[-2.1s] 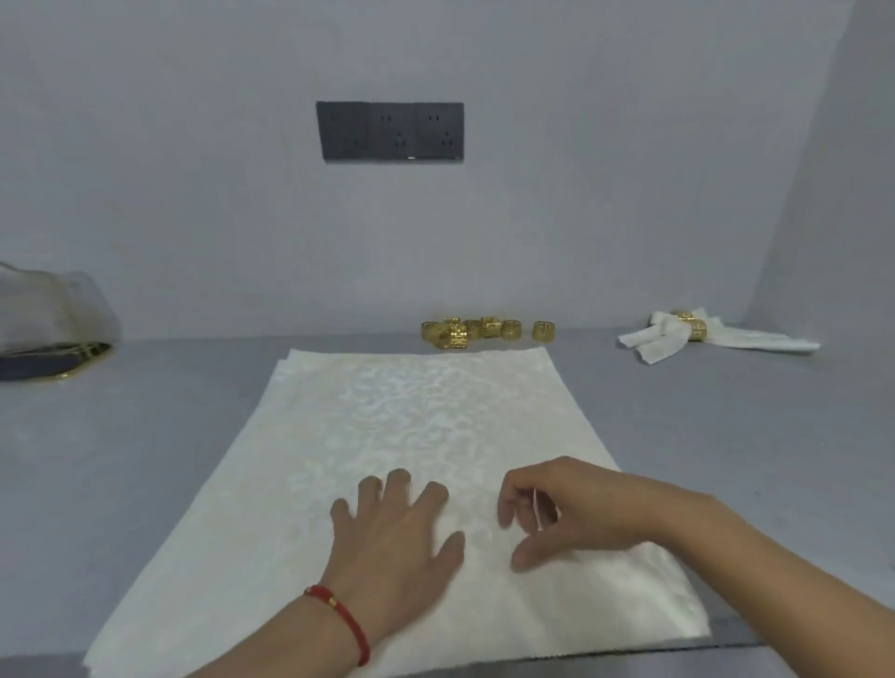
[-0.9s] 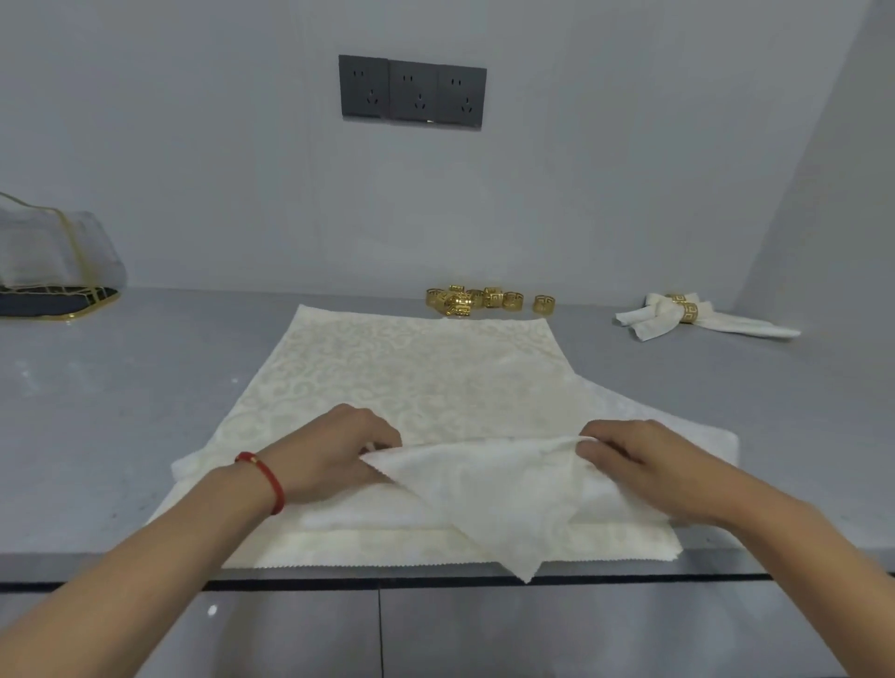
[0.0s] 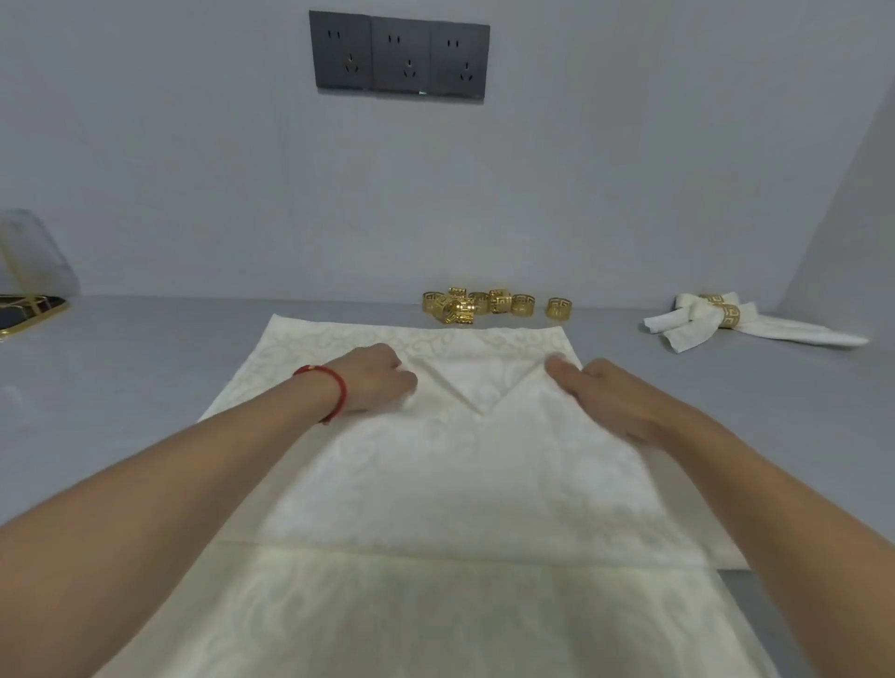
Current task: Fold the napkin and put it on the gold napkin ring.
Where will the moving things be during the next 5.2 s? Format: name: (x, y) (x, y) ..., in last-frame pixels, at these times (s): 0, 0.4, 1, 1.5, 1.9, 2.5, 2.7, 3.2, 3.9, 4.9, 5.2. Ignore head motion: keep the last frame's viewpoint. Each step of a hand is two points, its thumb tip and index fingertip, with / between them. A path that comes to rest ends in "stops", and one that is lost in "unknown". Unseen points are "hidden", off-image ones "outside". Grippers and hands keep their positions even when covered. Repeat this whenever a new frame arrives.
white patterned cloth napkin: (478, 468) (470, 450) (472, 453) (470, 455) (466, 460) stops
left hand: (410, 376)/(389, 391) (417, 357)/(404, 339) (458, 387)/(457, 361) (456, 383)/(455, 359) (459, 382)/(458, 368) (446, 321)/(452, 328) (453, 329)/(456, 336) (452, 340)/(458, 345) (447, 350)/(445, 361) (442, 352)/(455, 352) (438, 351)/(452, 353)
right hand: (549, 357)/(587, 397) (525, 360)/(540, 343) (484, 391)/(482, 370) (479, 386)/(483, 371) (484, 338)/(484, 339) (485, 349)/(472, 346) (490, 348)/(471, 349) (479, 349)/(477, 350) (487, 346)/(484, 359) (487, 358)/(482, 354) (497, 367)/(488, 360)

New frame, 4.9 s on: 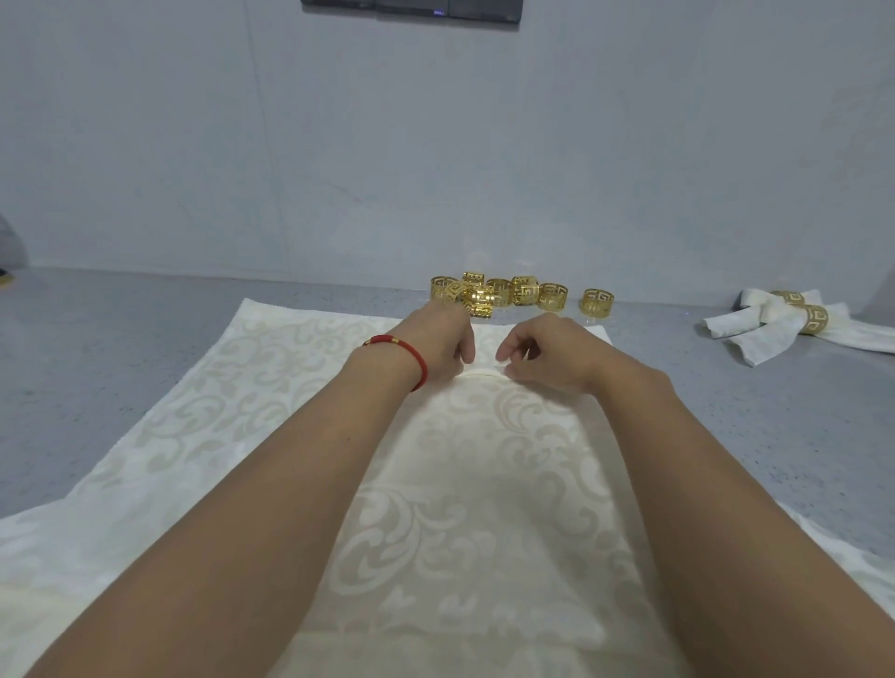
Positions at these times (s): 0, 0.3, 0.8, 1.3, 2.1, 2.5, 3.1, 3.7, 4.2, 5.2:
white patterned cloth napkin: (482, 500) (482, 501) (480, 501) (490, 500) (487, 489) (483, 492) (486, 493) (485, 491) (487, 497) (490, 459)
left hand: (452, 356)/(468, 355) (446, 355)/(464, 357) (444, 365)/(460, 365) (432, 371)/(459, 374) (424, 375)/(439, 384) (421, 383)/(443, 383) (397, 405)/(430, 410) (402, 397)/(419, 403) (404, 417)/(414, 413) (392, 404)/(410, 408)
right hand: (508, 366)/(502, 360) (521, 378)/(510, 369) (521, 387)/(517, 378) (549, 390)/(522, 388) (547, 382)/(540, 381) (569, 398)/(538, 399) (581, 407)/(557, 408) (568, 412)/(563, 416) (575, 434)/(569, 431) (594, 421)/(584, 425)

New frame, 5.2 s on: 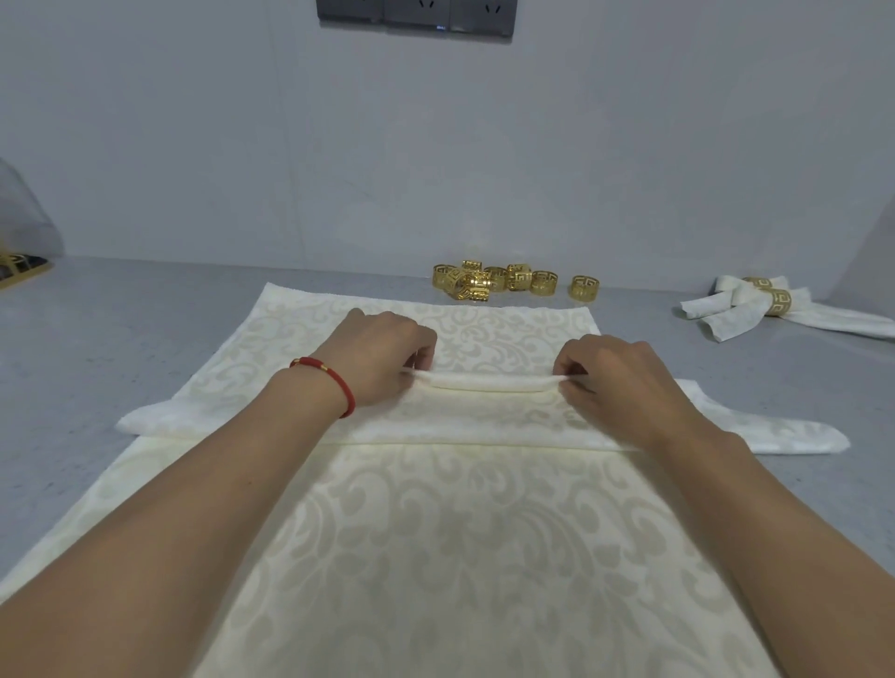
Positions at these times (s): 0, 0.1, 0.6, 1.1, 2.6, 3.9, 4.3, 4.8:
white patterned cloth napkin: (487, 412) (489, 414) (487, 406) (483, 400) (478, 419) (447, 423) (495, 417) (502, 433)
left hand: (403, 367)/(419, 369) (391, 375)/(421, 382) (410, 367)/(417, 365) (407, 373)/(419, 369) (436, 423)/(423, 402) (430, 398)/(443, 413) (476, 421)/(464, 420) (485, 416)/(451, 421)
right hand: (575, 381)/(566, 384) (577, 393)/(560, 391) (569, 382)/(562, 386) (564, 380)/(560, 384) (520, 401)/(551, 418) (450, 408)/(471, 353) (477, 396)/(466, 372) (542, 415)/(564, 416)

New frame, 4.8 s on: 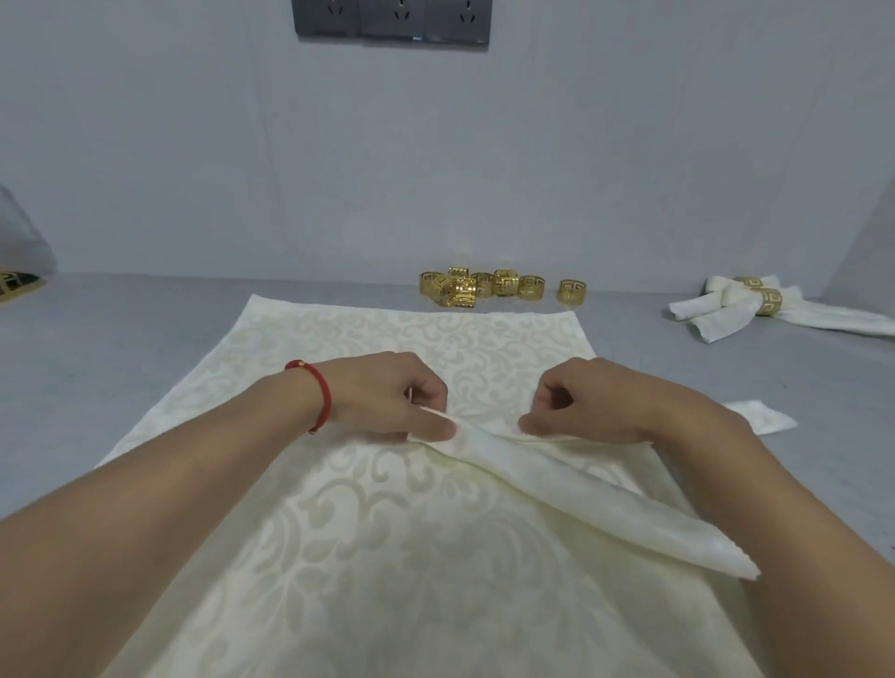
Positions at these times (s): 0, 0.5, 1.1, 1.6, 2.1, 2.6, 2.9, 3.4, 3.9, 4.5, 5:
white patterned cloth napkin: (478, 440) (469, 416) (468, 423) (453, 410) (454, 408) (453, 403) (452, 400) (464, 398) (466, 388) (462, 375) (466, 379)
gold napkin ring: (463, 292) (463, 292) (463, 292) (463, 292) (463, 292) (463, 292) (463, 292) (463, 292) (463, 292) (465, 291) (589, 304)
left hand: (459, 424)/(426, 429) (446, 403)/(411, 403) (438, 403)/(411, 407) (433, 399)/(411, 405) (448, 403)/(437, 391) (452, 394)/(442, 383) (448, 400)/(438, 388) (460, 401)/(441, 383) (457, 395)/(447, 364) (438, 365)/(439, 341) (437, 374)/(448, 354)
right hand: (519, 421)/(542, 423) (493, 383)/(501, 388) (487, 420)/(500, 411) (477, 400)/(510, 399) (463, 398)/(457, 377) (454, 396)/(448, 390) (457, 391)/(442, 383) (474, 389)/(470, 386) (474, 373)/(459, 375) (466, 287)/(475, 289) (593, 285)/(598, 315)

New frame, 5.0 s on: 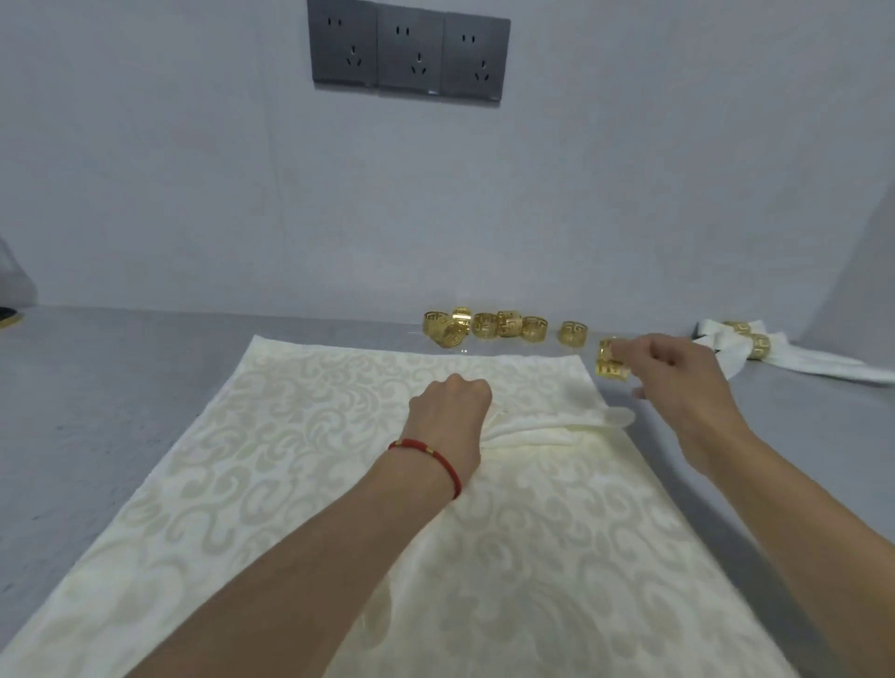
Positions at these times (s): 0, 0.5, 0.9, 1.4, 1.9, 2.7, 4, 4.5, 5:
white patterned cloth napkin: (489, 433) (477, 396) (493, 400) (489, 404) (497, 412) (524, 423) (567, 430) (564, 434) (569, 445)
gold napkin ring: (613, 359) (661, 403) (641, 406) (636, 422) (640, 424) (580, 437) (605, 425) (603, 428) (592, 434)
left hand: (458, 427)/(472, 407) (435, 421)/(438, 414) (448, 423)/(449, 418) (450, 423)/(444, 417) (454, 430)/(460, 424) (474, 440)/(483, 436) (519, 424)/(529, 443) (580, 469)/(567, 389) (612, 422)/(605, 409)
right hand: (615, 340)/(620, 370) (668, 393)/(671, 401) (645, 400)/(652, 390) (640, 438)/(632, 403) (636, 447)/(639, 404) (580, 459)/(582, 413) (600, 417)/(597, 415) (596, 430)/(597, 437) (596, 431)/(590, 434)

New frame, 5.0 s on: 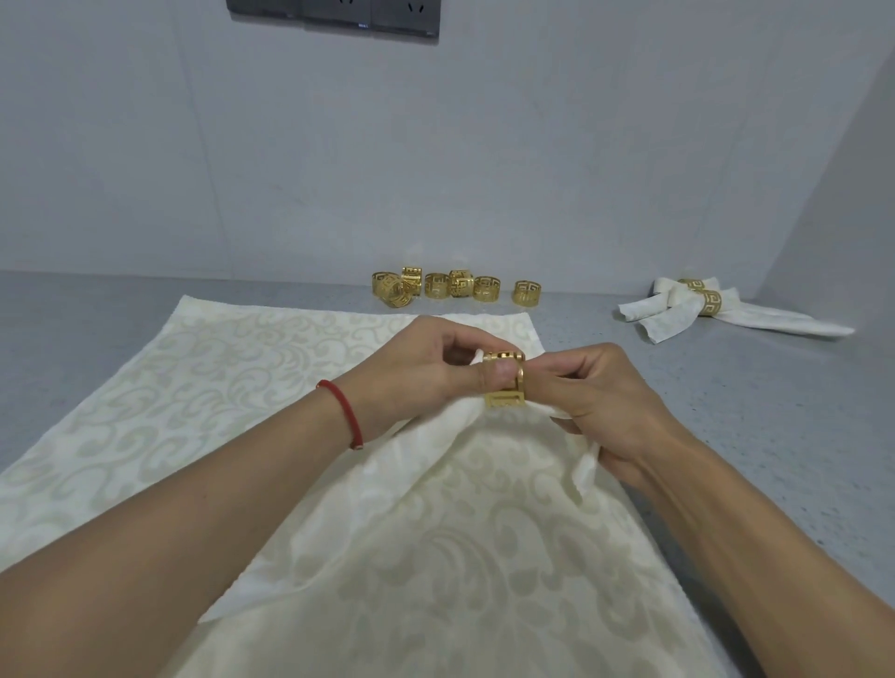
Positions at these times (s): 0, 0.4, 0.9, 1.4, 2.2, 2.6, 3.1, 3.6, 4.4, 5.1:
white patterned cloth napkin: (482, 391) (494, 360) (498, 360) (493, 364) (537, 358) (689, 364) (758, 355) (733, 318) stops
gold napkin ring: (503, 379) (478, 367) (497, 360) (503, 364) (541, 357) (699, 363) (763, 354) (735, 316) stops
left hand: (519, 364)/(521, 354) (485, 363)/(488, 345) (494, 358)/(489, 334) (471, 375)/(481, 354) (500, 333)/(506, 351) (641, 357)/(632, 369) (725, 338)/(710, 337) (708, 303)/(690, 296) (618, 358)/(631, 340) outside/(372, 662)
right hand: (512, 377)/(506, 381) (534, 353)/(531, 353) (543, 339)/(529, 343) (513, 359)/(523, 322) (565, 339)/(556, 334) (709, 333)/(712, 347) (787, 336)/(789, 331) (781, 332)/(779, 316) (692, 379)/(684, 366) (479, 671)/outside

